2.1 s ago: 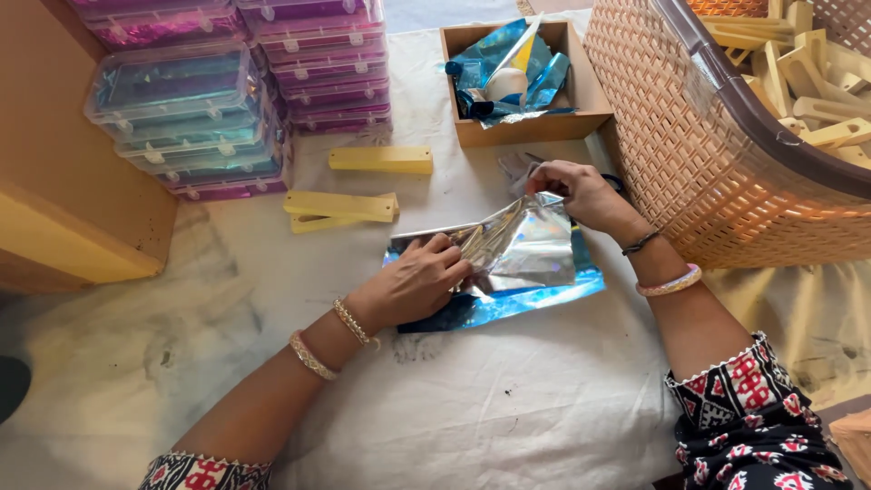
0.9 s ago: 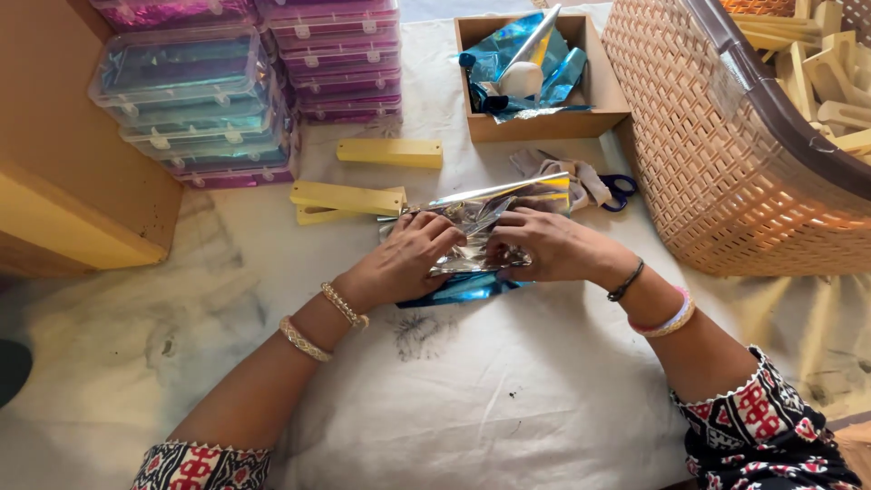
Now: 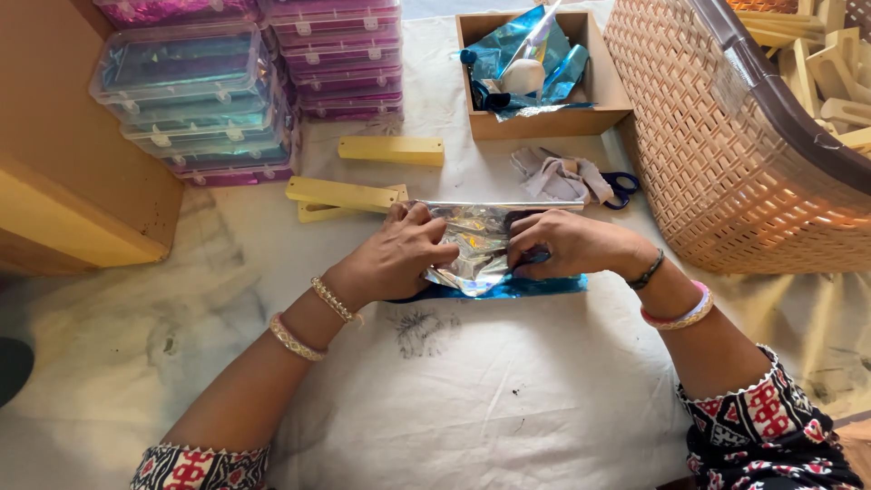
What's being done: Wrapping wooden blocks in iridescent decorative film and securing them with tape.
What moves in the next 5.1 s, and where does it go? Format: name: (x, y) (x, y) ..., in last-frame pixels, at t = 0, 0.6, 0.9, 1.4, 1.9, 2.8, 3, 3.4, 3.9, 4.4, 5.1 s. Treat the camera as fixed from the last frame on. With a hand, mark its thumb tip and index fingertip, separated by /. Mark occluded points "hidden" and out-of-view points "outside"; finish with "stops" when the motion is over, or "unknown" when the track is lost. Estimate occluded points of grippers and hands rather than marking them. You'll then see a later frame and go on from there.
silver and blue iridescent film sheet: (479, 249) (474, 260) (486, 260) (487, 267) (491, 273) (509, 285) (506, 283) (501, 261) (504, 270) stops
left hand: (429, 275)/(446, 264) (393, 289)/(410, 282) (454, 301)/(447, 293) (468, 311)/(480, 294) (469, 317)/(469, 307) (468, 320)/(487, 310) (470, 319)/(497, 305) (475, 326)/(483, 311) (482, 314)/(486, 307) (475, 310)/(495, 309) (476, 304)/(491, 302)
right hand: (519, 277)/(512, 269) (524, 300)/(500, 278) (520, 299)/(498, 280) (518, 305)/(506, 286) (518, 305)/(500, 290) (471, 250)/(465, 241) (476, 260)/(467, 252) (468, 212)/(466, 205) (471, 226)/(469, 225) (474, 257)/(458, 222) (483, 249)/(476, 233)

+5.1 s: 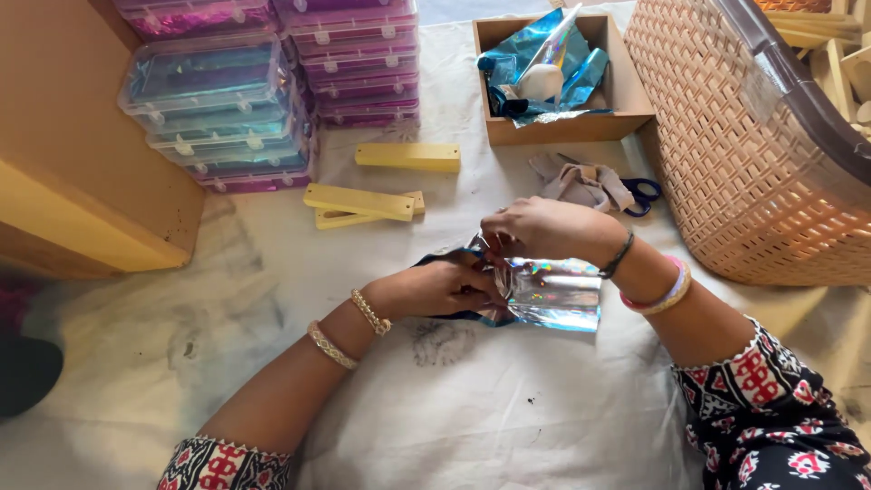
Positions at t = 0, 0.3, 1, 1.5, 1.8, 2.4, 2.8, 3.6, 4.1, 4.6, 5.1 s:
silver and blue iridescent film sheet: (517, 286) (504, 281) (497, 280) (492, 284) (494, 286) (505, 280) (507, 277) (506, 280) (490, 275) (486, 276) (495, 278)
left hand: (489, 313)/(505, 312) (479, 314)/(497, 285) (458, 307)/(479, 264) (455, 324)/(479, 273) (467, 309)/(470, 274) (475, 317)/(492, 282) (477, 316)/(492, 278) (479, 317)/(497, 274) (456, 326)/(467, 248) (429, 318)/(425, 260) (498, 209)/(499, 190)
right hand: (497, 258)/(490, 242) (527, 293)/(472, 233) (530, 316)/(475, 240) (527, 332)/(476, 247) (529, 335)/(477, 253) (510, 244)/(513, 212) (496, 233)/(497, 216) (495, 256)/(488, 227) (532, 285)/(469, 221) (533, 294)/(467, 221) (526, 302)/(481, 247)

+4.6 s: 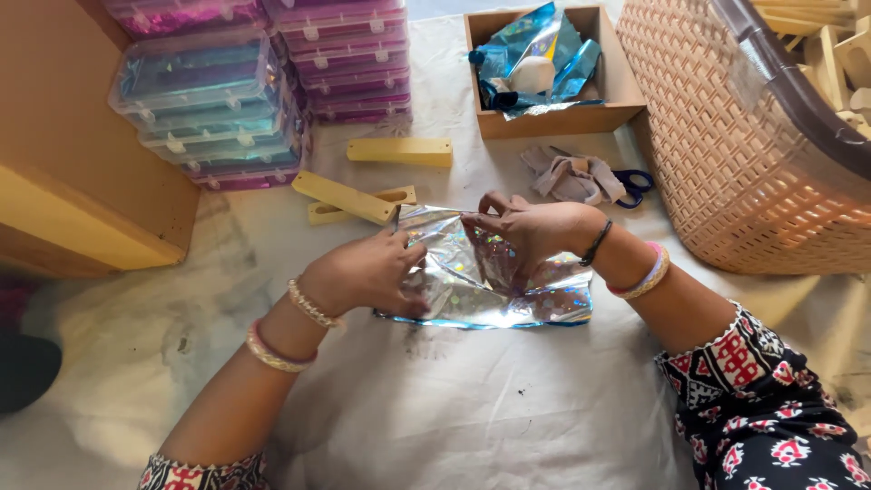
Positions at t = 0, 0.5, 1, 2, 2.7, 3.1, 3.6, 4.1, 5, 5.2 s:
silver and blue iridescent film sheet: (479, 269) (488, 272) (494, 269) (496, 280) (495, 279) (506, 282) (521, 278) (521, 278) (498, 278) (495, 277)
pale grey cloth strip: (572, 176) (572, 176) (572, 176) (572, 176) (572, 176) (572, 176) (574, 173) (567, 144) (562, 163) (562, 163)
left hand: (422, 312)/(417, 255) (489, 202)/(490, 184) (493, 226)/(487, 206) (511, 277)/(498, 214) (495, 251)/(485, 207) (507, 272)/(518, 222) (509, 273)/(522, 239) (510, 274)/(524, 241) (501, 237)/(506, 204) (495, 232)/(487, 225)
right hand: (527, 287)/(459, 215) (520, 295)/(475, 241) (540, 285)/(482, 220) (510, 268)/(497, 205) (523, 298)/(500, 219) (524, 296)/(500, 227) (613, 209)/(613, 184) (592, 155)/(598, 129) (527, 237)/(530, 221) (523, 232)/(527, 217)

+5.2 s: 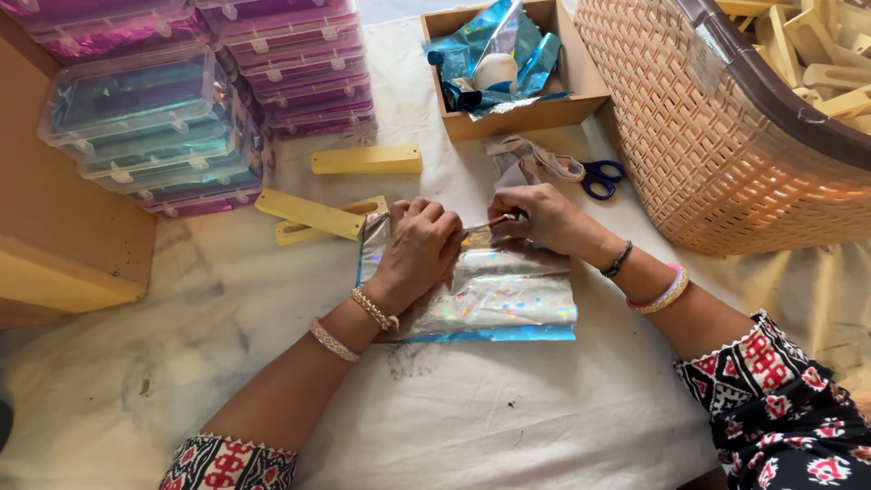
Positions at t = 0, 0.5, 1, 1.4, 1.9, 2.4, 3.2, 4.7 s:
silver and blue iridescent film sheet: (471, 279) (442, 275) (443, 273) (441, 268) (442, 269) (442, 275) stops
left hand: (467, 235)/(458, 228) (438, 210)/(425, 212) (428, 216)/(418, 212) (423, 216)/(415, 212) (421, 212)/(411, 211) (422, 212)/(410, 213) (423, 216)/(414, 216) (439, 225)/(427, 213)
right hand: (495, 232)/(498, 216) (502, 320)/(481, 285) (500, 294)/(496, 289) (493, 284)/(471, 274) (501, 285)/(469, 276) (489, 308)/(471, 293) (488, 316)/(475, 317) (499, 324)/(468, 317)

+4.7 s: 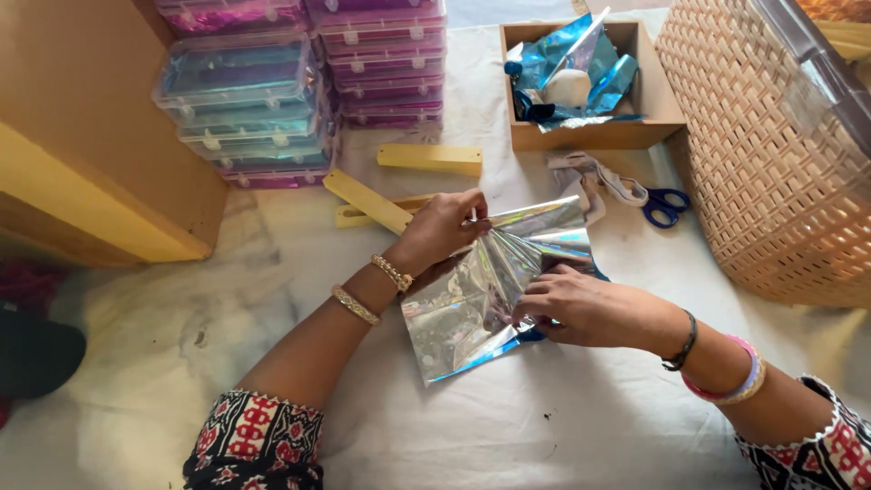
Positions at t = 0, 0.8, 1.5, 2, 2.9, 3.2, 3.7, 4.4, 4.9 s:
silver and blue iridescent film sheet: (490, 283) (492, 291) (511, 302) (514, 296) (509, 298) (508, 302) (510, 295) (508, 293) (503, 291)
blue-handled scissors: (652, 201) (652, 201) (652, 201) (652, 201) (652, 201) (652, 201) (652, 201) (658, 157) (649, 183)
left hand: (492, 228)/(481, 214) (479, 234)/(483, 229) (504, 264)/(506, 238) (506, 266)/(509, 233) (516, 273)/(517, 231) (515, 275)/(515, 237) (515, 233)/(513, 207) (513, 233)/(514, 218) (513, 231)/(511, 222)
right hand: (543, 333)/(513, 321) (543, 342)/(523, 337) (531, 263)/(528, 245) (550, 241)/(544, 215) (572, 203)/(582, 179) (543, 234)/(544, 213) (540, 233)/(546, 224) (653, 199)/(649, 184) (644, 214)/(655, 169)

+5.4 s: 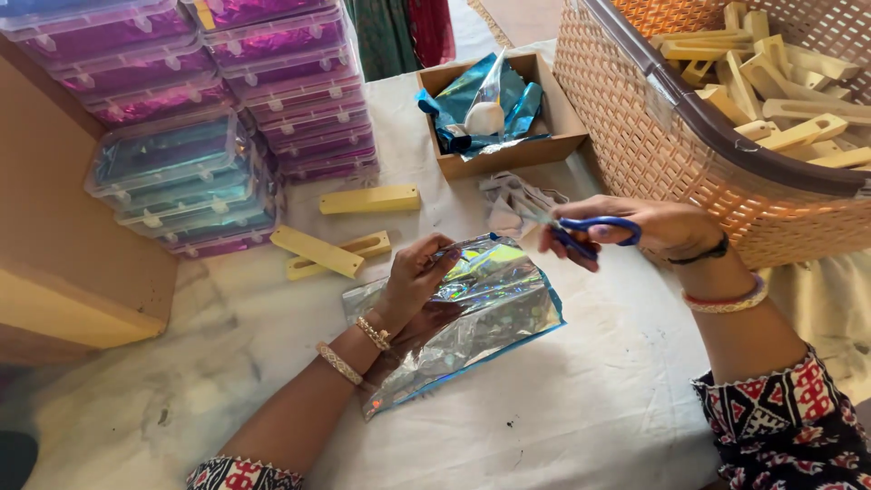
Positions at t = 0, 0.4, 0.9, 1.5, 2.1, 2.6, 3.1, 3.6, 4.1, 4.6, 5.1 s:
silver and blue iridescent film sheet: (460, 316) (458, 314) (450, 323) (445, 319) (446, 321) (444, 324) (446, 325) (452, 326) (448, 327) (454, 331) (459, 336)
blue-handled scissors: (566, 229) (572, 243) (560, 260) (550, 264) (532, 273) (522, 277) (518, 277) (513, 277) (507, 279) (500, 283) (512, 273)
left hand: (457, 258)/(457, 253) (456, 261)/(457, 256) (460, 268)/(457, 262) (466, 274)/(456, 264) (468, 275)/(461, 265) (476, 282)/(464, 271) (477, 284)/(465, 271) (477, 283)/(466, 269) (477, 286)/(469, 274) (478, 290)/(471, 276) (461, 282)/(468, 247)
right hand: (596, 239)/(543, 249) (616, 251)/(565, 273) (599, 278)/(557, 285) (592, 290)/(549, 291) (573, 298)/(536, 299) (559, 301)/(535, 302) (549, 298)/(538, 284) (542, 299)/(526, 274) (538, 301)/(522, 278) (529, 307)/(495, 276) (543, 295)/(508, 278)

